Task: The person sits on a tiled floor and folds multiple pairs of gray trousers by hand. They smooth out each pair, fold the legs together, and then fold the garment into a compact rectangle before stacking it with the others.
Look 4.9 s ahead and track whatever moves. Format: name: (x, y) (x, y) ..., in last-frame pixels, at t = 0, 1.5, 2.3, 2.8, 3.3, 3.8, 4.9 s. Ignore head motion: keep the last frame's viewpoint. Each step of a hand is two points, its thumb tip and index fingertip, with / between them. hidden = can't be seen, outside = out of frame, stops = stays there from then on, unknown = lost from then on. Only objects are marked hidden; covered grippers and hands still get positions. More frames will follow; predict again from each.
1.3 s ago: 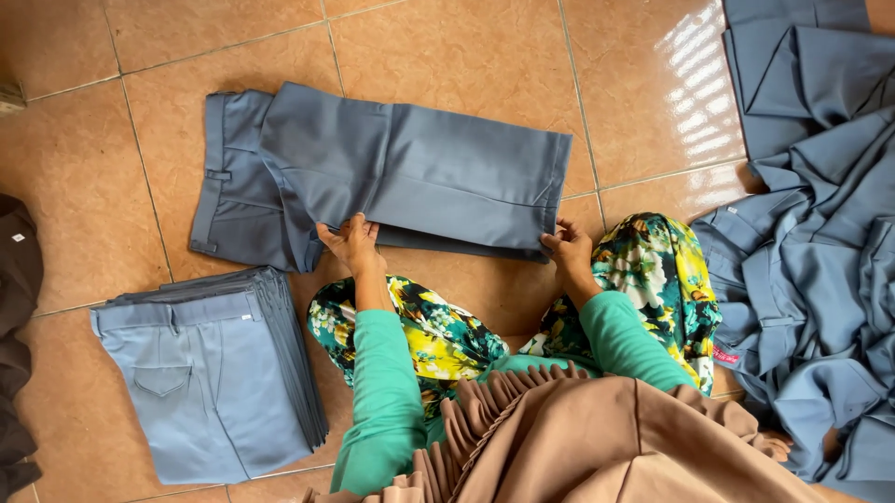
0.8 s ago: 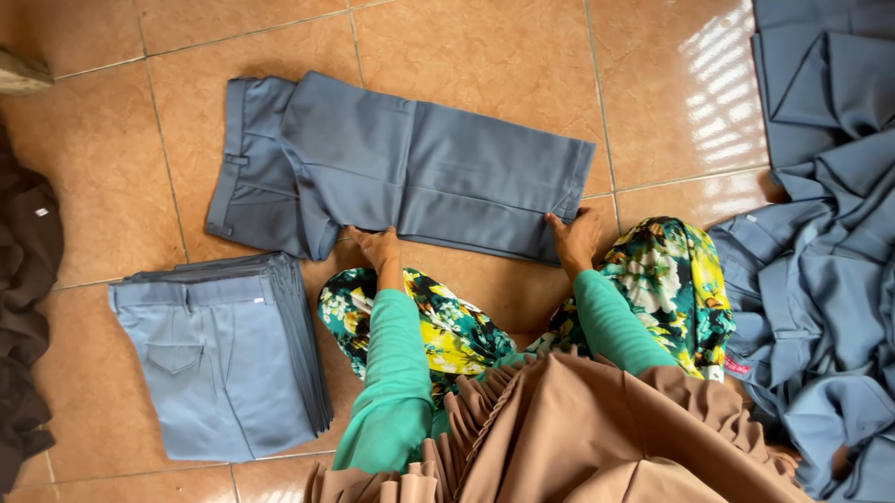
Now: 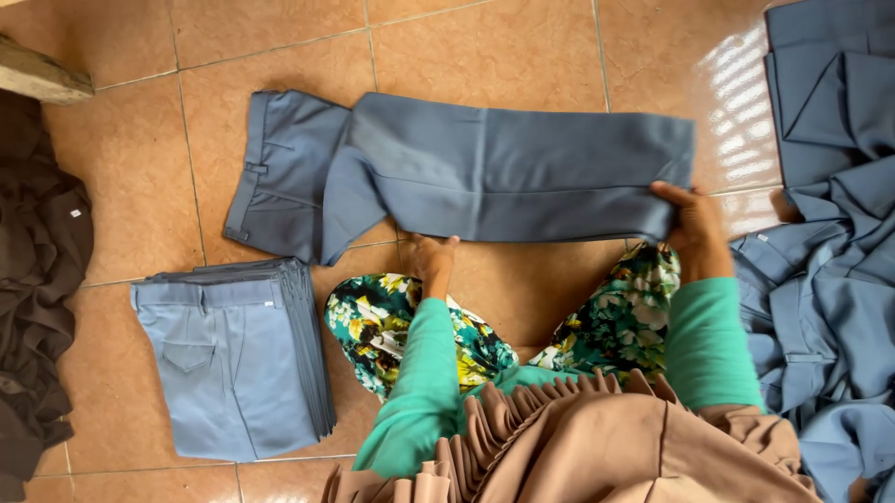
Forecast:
gray-blue trousers: (454, 173) (425, 182) (485, 209) (520, 195) (516, 200) (518, 207) (540, 192)
left hand: (456, 239)/(422, 239) (443, 228)/(430, 200) (551, 310)/(551, 309) (457, 231)/(451, 223) (449, 251)/(440, 247) (470, 255)/(444, 251) (487, 257)/(461, 264)
right hand: (650, 186)/(663, 171) (588, 214)/(595, 198) (490, 238)/(492, 207) (576, 238)/(567, 201) (569, 260)/(564, 220) (545, 297)/(557, 231) (550, 249)/(529, 259)

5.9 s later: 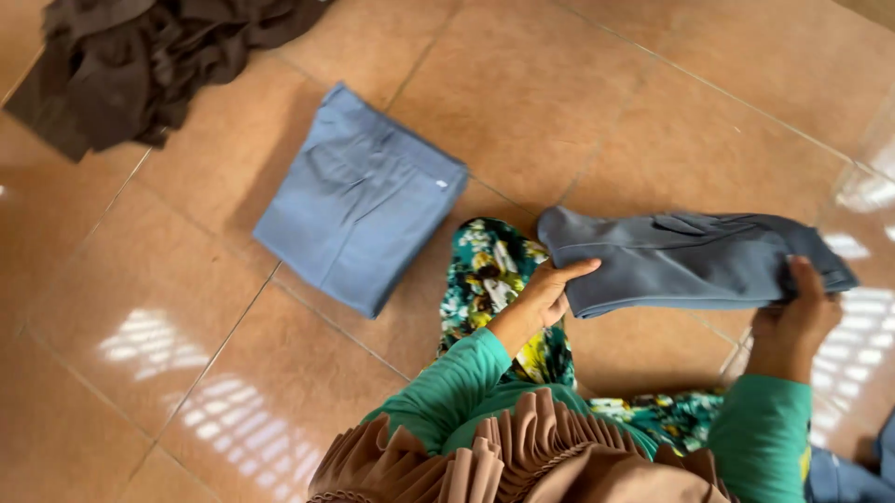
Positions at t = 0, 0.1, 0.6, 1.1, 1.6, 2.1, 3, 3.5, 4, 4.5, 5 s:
gray-blue trousers: (692, 261) (682, 236) (327, 160) (359, 202) (350, 194) (354, 206) stops
left hand: (596, 263)/(592, 252) (571, 242)/(568, 230) (330, 259)/(279, 242) (349, 286)/(305, 284) (344, 256)/(318, 241) (399, 205)/(378, 182) (490, 194)/(477, 165) (563, 216)/(556, 187) (650, 265)/(651, 238) (819, 461)/(851, 446) outside
right hand: (791, 256)/(805, 262) (789, 210)/(811, 200) (432, 117)/(452, 108) (442, 181)/(463, 167) (437, 172)/(439, 137) (412, 196)/(409, 161) (506, 201)/(522, 168) (580, 226)/(604, 199) (681, 282)/(717, 266) (833, 464)/(878, 477) outside

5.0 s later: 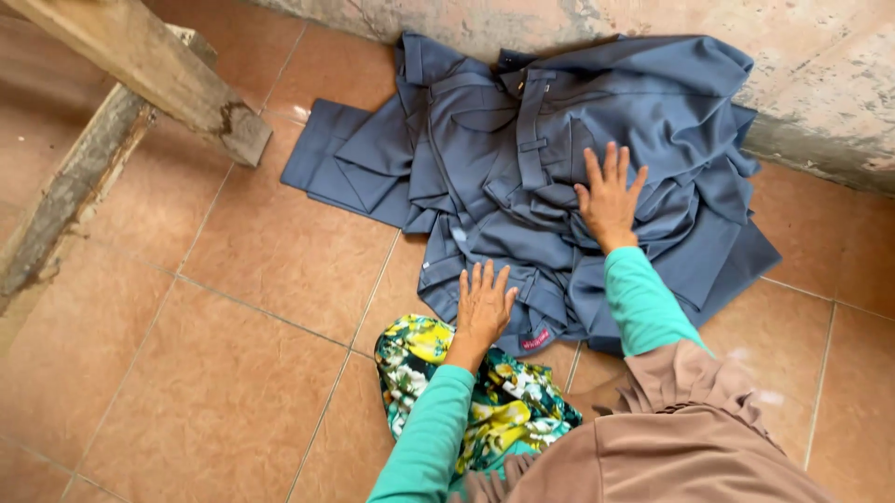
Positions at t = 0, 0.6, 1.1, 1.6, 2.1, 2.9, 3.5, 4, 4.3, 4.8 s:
gray-blue trousers: (629, 126) (585, 184) (567, 200) (569, 192) (560, 185) (545, 202) (484, 217) (339, 275) (329, 334) (249, 482)
left hand: (516, 290)/(506, 268) (458, 245)/(449, 244) (390, 287)/(384, 275) (428, 251)/(413, 217) (426, 259)/(423, 249) (379, 268)/(377, 258) (285, 295)/(285, 288) (171, 456)/(172, 446) outside outside
right hand: (574, 188)/(586, 151) (505, 282)/(502, 266) (463, 228)/(459, 205) (472, 217)/(469, 202) (456, 219)/(452, 216) (393, 244)/(401, 247) (479, 213)/(481, 208) (364, 281)/(361, 281) (346, 370)/(347, 372) (291, 481)/(280, 496)

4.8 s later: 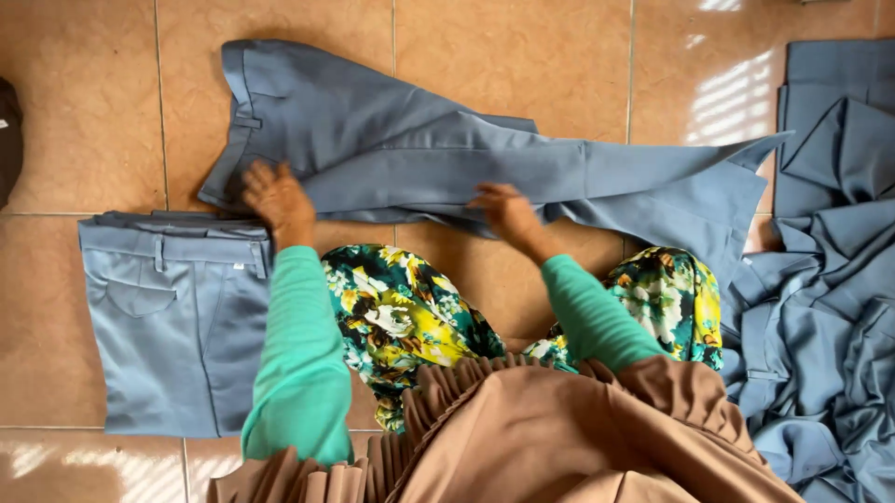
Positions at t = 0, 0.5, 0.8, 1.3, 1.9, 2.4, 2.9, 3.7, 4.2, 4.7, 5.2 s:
gray-blue trousers: (475, 165) (472, 161) (479, 161) (483, 165) (514, 156) (495, 170) (503, 173) (543, 168) (495, 165) (501, 168) (558, 177)
left hand: (291, 170)/(289, 172) (419, 210)/(421, 201) (402, 191)/(401, 186) (459, 201)/(461, 222) (425, 159)/(431, 161) (449, 225)/(446, 233) (437, 217)/(431, 225) (431, 145)/(440, 141) (424, 199)/(424, 205) (451, 209)/(447, 222) (494, 232)/(504, 263)
right hand: (492, 207)/(476, 203) (666, 178)/(677, 164) (667, 149)/(681, 132) (693, 172)/(715, 159) (835, 73)/(840, 46) (711, 235)/(729, 223) (748, 226)/(746, 231) (867, 135)/(879, 111) (721, 241)/(732, 232) (714, 219)/(742, 214) outside

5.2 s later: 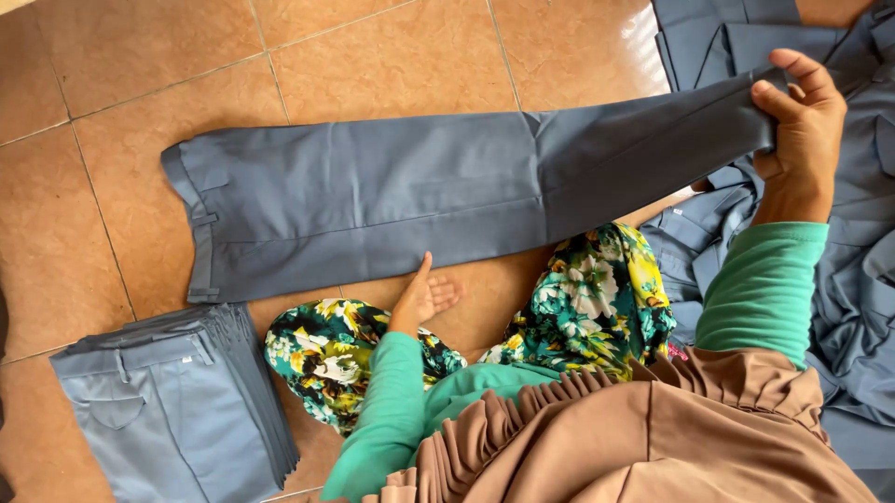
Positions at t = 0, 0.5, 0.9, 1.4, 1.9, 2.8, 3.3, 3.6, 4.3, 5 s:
gray-blue trousers: (454, 189) (457, 166) (376, 167) (378, 182) (449, 177) (385, 187) (443, 218) (419, 225) (433, 202) (404, 233)
left hand: (427, 253)/(452, 277) (375, 195)/(373, 199) (227, 233)/(208, 229) (386, 234)/(371, 217) (562, 212)/(560, 189) (402, 243)/(382, 218) (489, 296)/(475, 251) (497, 284)/(490, 286) (388, 242)/(358, 237) (378, 271)/(372, 267)
right hand: (757, 85)/(777, 56) (789, 6)/outside (595, 142)/(602, 130) (583, 175)/(594, 141) (656, 105)/(713, 9) (551, 192)/(561, 178) (538, 229)/(543, 176) (402, 224)/(407, 175) (468, 300)/(463, 244) (471, 292)/(453, 252)

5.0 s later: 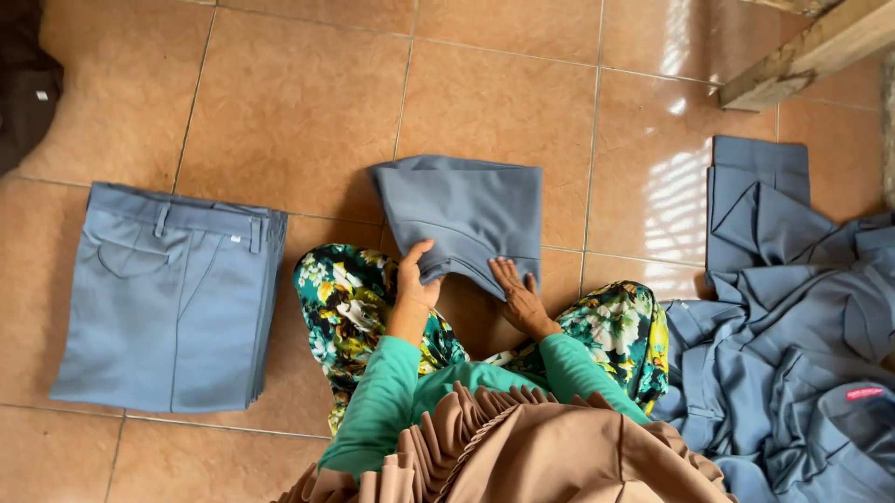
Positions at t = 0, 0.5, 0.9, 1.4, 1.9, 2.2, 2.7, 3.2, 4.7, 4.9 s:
gray-blue trousers: (464, 221) (491, 203) (500, 215) (490, 229) (377, 194) (67, 275) (150, 307) (160, 306) (154, 313) (154, 313)
left hand: (438, 237)/(427, 235) (533, 244)/(525, 259) (485, 267)/(463, 280) (482, 275)/(460, 269) (311, 255)/(298, 225) (118, 379)/(53, 369) (160, 401)/(118, 416) (198, 388)/(153, 416) (323, 227)/(302, 202) (358, 223)/(341, 198)
right hand: (490, 299)/(490, 258) (503, 275)/(490, 271) (505, 274)/(496, 277) (564, 229)/(566, 234) (458, 102)/(461, 81) (183, 185)/(210, 151) (247, 237)/(258, 187) (255, 221)/(257, 207) (336, 222)/(336, 185) (373, 220)/(378, 184)

